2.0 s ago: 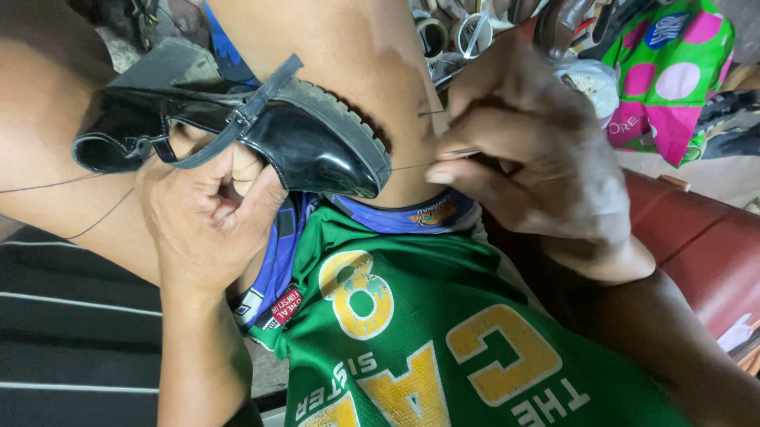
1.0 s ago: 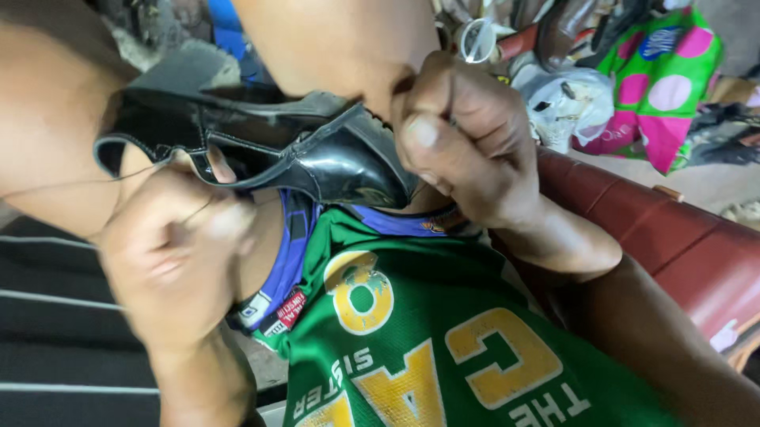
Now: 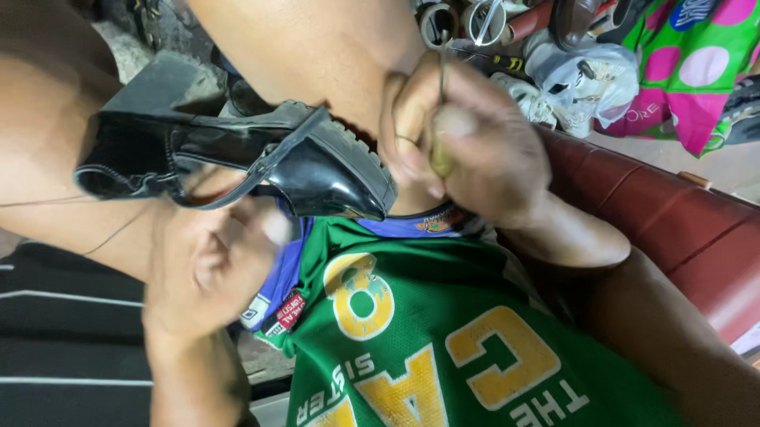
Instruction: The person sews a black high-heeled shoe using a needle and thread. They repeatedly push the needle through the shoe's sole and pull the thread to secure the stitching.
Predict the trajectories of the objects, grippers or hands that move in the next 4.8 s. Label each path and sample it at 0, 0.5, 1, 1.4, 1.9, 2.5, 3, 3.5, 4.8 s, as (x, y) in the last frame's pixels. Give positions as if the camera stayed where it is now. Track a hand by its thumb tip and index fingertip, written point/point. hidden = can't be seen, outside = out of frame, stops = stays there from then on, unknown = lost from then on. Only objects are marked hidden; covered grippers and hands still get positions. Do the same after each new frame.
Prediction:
black high-heeled shoe: (235, 145) (239, 150) (237, 146) (235, 149) (224, 140) (247, 133) (303, 140) (327, 134) (253, 132)
sewing awl with brass handle: (442, 136) (392, 194) (384, 188) (387, 188) (392, 175) (398, 160) (474, 137) (492, 133) hidden
black thread: (107, 219) (113, 211) (113, 211) (113, 211) (113, 211) (100, 230) (137, 241) (169, 226) (108, 210)
left hand: (295, 205)/(287, 178) (366, 231)/(348, 197) (367, 224)/(343, 189) (375, 214)/(338, 181) (362, 197)/(331, 169) (241, 226)/(239, 222) (252, 249)/(206, 236) (295, 240)/(272, 243) (313, 190)/(295, 182)
right hand: (432, 133)/(431, 152) (438, 198)/(403, 185) (440, 193)/(399, 181) (448, 202)/(400, 181) (411, 185)/(385, 170) (421, 156)/(428, 162) (452, 150)/(450, 142) (464, 148)/(463, 138) (432, 181)/(421, 163)

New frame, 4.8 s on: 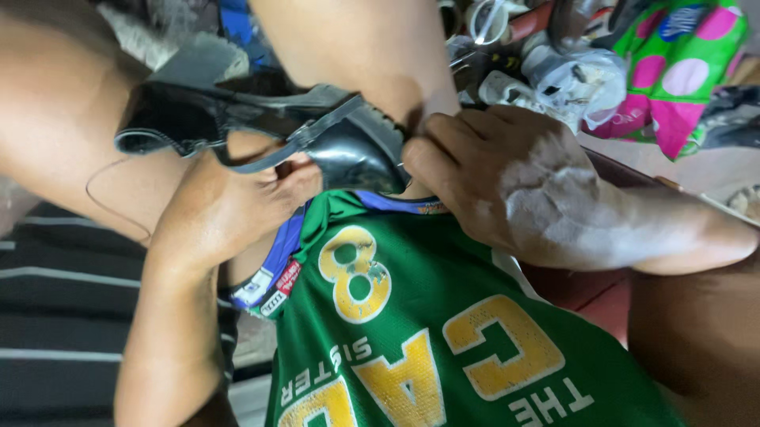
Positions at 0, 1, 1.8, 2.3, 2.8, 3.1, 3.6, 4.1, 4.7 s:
black high-heeled shoe: (261, 119) (266, 121) (272, 132) (264, 123) (243, 135) (243, 134) (249, 133) (253, 135) (281, 130)
sewing awl with brass handle: hidden (470, 158) (478, 147) (484, 141) (473, 155) (462, 160) (447, 168) (433, 175) (457, 134)
black thread: (107, 196) (160, 184) (174, 208) (171, 199) (147, 205) (148, 202) (150, 197) (137, 203) (162, 202)
left hand: (318, 182)/(299, 173) (390, 238)/(353, 205) (361, 188)/(341, 156) (359, 181)/(344, 143) (411, 207)/(408, 137) (431, 213)/(392, 92) (430, 199)/(380, 86) (275, 203)/(267, 178) (285, 195)/(268, 179)
right hand: (445, 177)/(435, 159) (449, 166)/(512, 144) (431, 126)/(440, 115) (443, 179)/(449, 138) (438, 203)/(445, 191) (438, 125)/(443, 128) (456, 164)/(435, 135) (391, 225)/(401, 145) (402, 185)/(418, 115)

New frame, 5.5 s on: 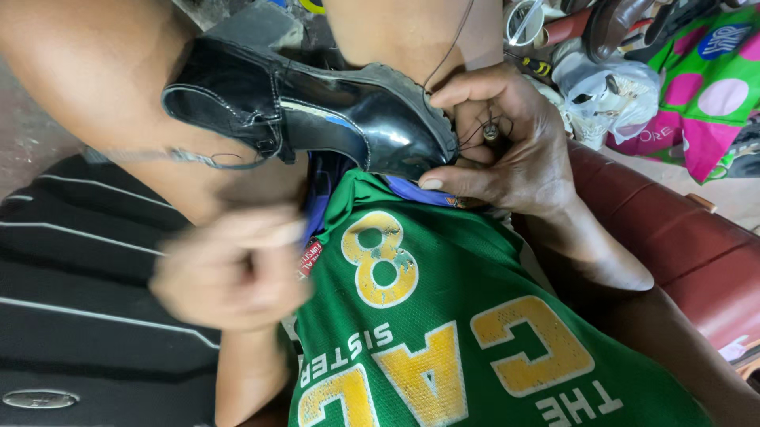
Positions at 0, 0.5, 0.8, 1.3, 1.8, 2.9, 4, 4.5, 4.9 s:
black high-heeled shoe: (309, 101) (309, 102) (305, 100) (299, 97) (295, 94) (284, 91) stops
sewing awl with brass handle: (489, 132) (488, 133) (482, 135) (472, 147) (465, 153) (438, 156) hidden (427, 175) (419, 173)
black thread: (220, 166) (448, 56) (442, 53) (221, 189) (181, 210) (430, 78) hidden hidden hidden
left hand: (263, 181)/(234, 173) (332, 156)/(314, 162) (254, 250)/(261, 232) (240, 204)/(220, 199) (310, 163)/(301, 162) (323, 160)/(322, 152) (348, 192)/(359, 145) (406, 208)/(395, 171) (406, 207)/(391, 167)
right hand: (425, 179)/(447, 105) (421, 178)/(440, 101) (419, 178)/(439, 105) (412, 184)/(422, 112) (407, 193)/(409, 111) (420, 200)/(449, 158) (462, 101)/(454, 132) (479, 182)/(442, 162) (470, 187)/(440, 163)

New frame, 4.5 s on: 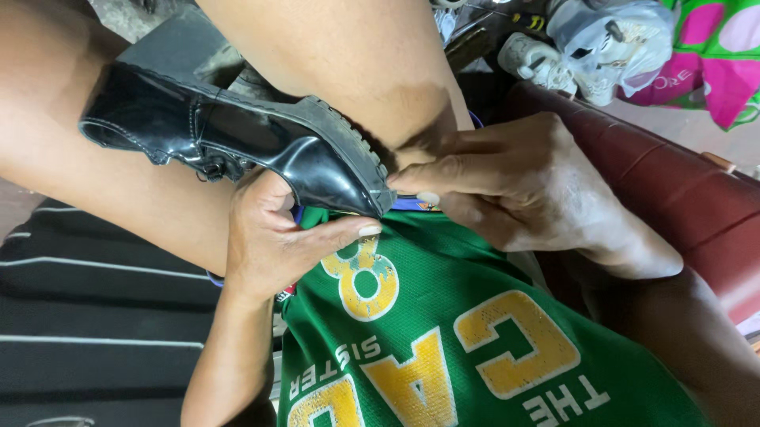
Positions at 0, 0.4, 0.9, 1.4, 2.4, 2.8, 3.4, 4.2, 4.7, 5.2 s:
black high-heeled shoe: (237, 121) (238, 119) (237, 124) (255, 123) (313, 111) (289, 115) (347, 85) (276, 112) (245, 111) (250, 112)
sewing awl with brass handle: (394, 190) (387, 187) hidden hidden (470, 130) (468, 138) (504, 86) (407, 156) (403, 159) (399, 163)
black thread: hidden hidden hidden hidden (251, 231) hidden hidden hidden (384, 142) (391, 149)
left hand: (377, 224)/(361, 189) (379, 222)/(358, 183) (385, 205)/(352, 175) (384, 195)/(358, 167) (191, 252)/(202, 243) (258, 228)/(251, 200) (300, 222)/(313, 218) (336, 161)/(323, 176) (324, 170)/(325, 176) (322, 174)/(313, 175)
right hand: (451, 190)/(406, 176) (443, 195)/(406, 176) (436, 196)/(404, 168) (438, 177)/(426, 171) (458, 143)/(465, 124) (432, 150)/(441, 133) (471, 111)/(469, 106) (441, 154)/(424, 149) (412, 169)/(402, 160) (402, 182)/(435, 150)

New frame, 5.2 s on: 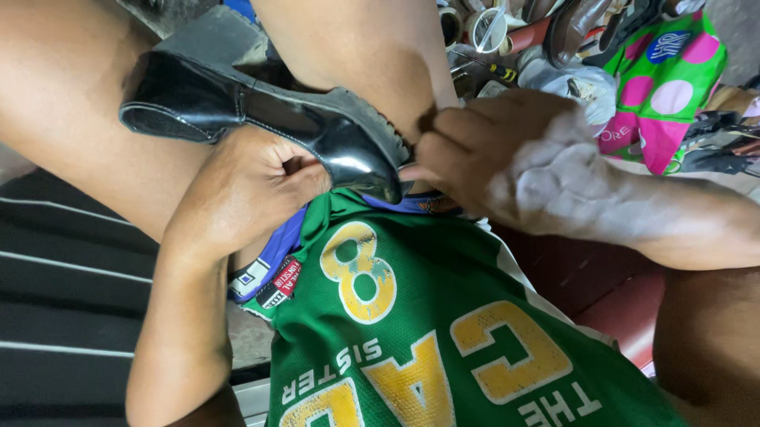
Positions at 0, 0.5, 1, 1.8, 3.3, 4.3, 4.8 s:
black high-heeled shoe: (267, 109) (257, 109) (252, 128) (253, 114) (258, 112) stops
sewing awl with brass handle: (410, 166) (427, 153) (458, 158) (436, 166) (412, 179) (402, 199) (396, 211)
black thread: (397, 156) (405, 163) (413, 170) (373, 171) (371, 187) (419, 216) (410, 78)
left hand: (327, 177)/(318, 178) (330, 172)/(324, 173) (337, 203)/(312, 183) (357, 173)/(354, 168) (420, 218)/(368, 85) (428, 216)/(364, 76) (409, 217)/(369, 115)
right hand: (412, 185)/(445, 156) (426, 184)/(493, 142) (431, 177)/(483, 144) (404, 189)/(406, 165) (386, 195)/(404, 187) (471, 46)/(488, 24) (422, 187)/(401, 156)

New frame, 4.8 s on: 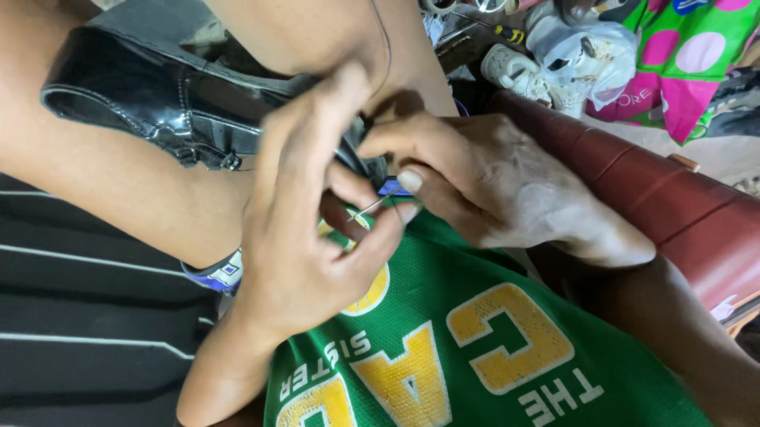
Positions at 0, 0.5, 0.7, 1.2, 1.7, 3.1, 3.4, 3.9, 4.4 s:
black high-heeled shoe: (211, 101) (227, 96) (231, 101) (237, 113) (208, 109) (215, 110) (221, 111) (213, 112) (208, 125)
sewing awl with brass handle: (374, 205) (415, 152) (429, 136) (448, 123) (413, 158) hidden hidden hidden (488, 84)
black thread: (382, 53) (393, 48) (394, 42) (262, 149) (166, 227) (119, 204) (125, 205) (115, 195) (151, 210)
left hand: (391, 211)/(334, 99) (297, 149)/(286, 146) (260, 167)/(257, 181) (297, 179)/(293, 160) (128, 220)/(103, 279) (298, 188)/(278, 186) (298, 184)/(277, 187) (293, 183)/(278, 187) (267, 194)/(263, 188)
right hand: (402, 177)/(378, 143) (358, 191)/(363, 107) (370, 187)/(380, 108) (386, 182)/(396, 94) (366, 193)/(368, 117) (414, 213)/(387, 86) (421, 147)/(387, 70) (436, 168)/(438, 172) (480, 112)/(474, 149)

